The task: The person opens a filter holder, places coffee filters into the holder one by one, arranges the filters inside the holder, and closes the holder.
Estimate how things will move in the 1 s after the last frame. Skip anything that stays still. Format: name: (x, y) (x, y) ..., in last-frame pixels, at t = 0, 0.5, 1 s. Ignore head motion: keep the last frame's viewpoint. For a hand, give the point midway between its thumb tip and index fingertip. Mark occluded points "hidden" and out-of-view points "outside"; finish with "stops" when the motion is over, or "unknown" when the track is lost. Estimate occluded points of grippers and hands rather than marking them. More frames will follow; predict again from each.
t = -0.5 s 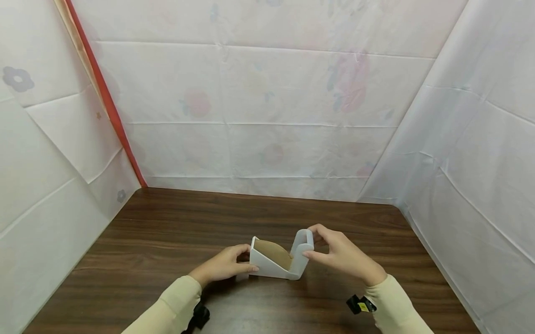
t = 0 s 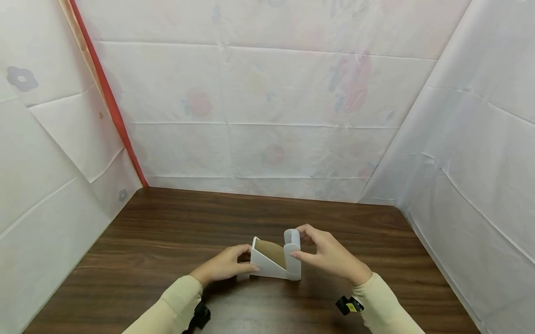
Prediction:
translucent white filter holder lid: (293, 252) (283, 252) (278, 252)
right hand: (284, 248) (270, 248) (262, 250)

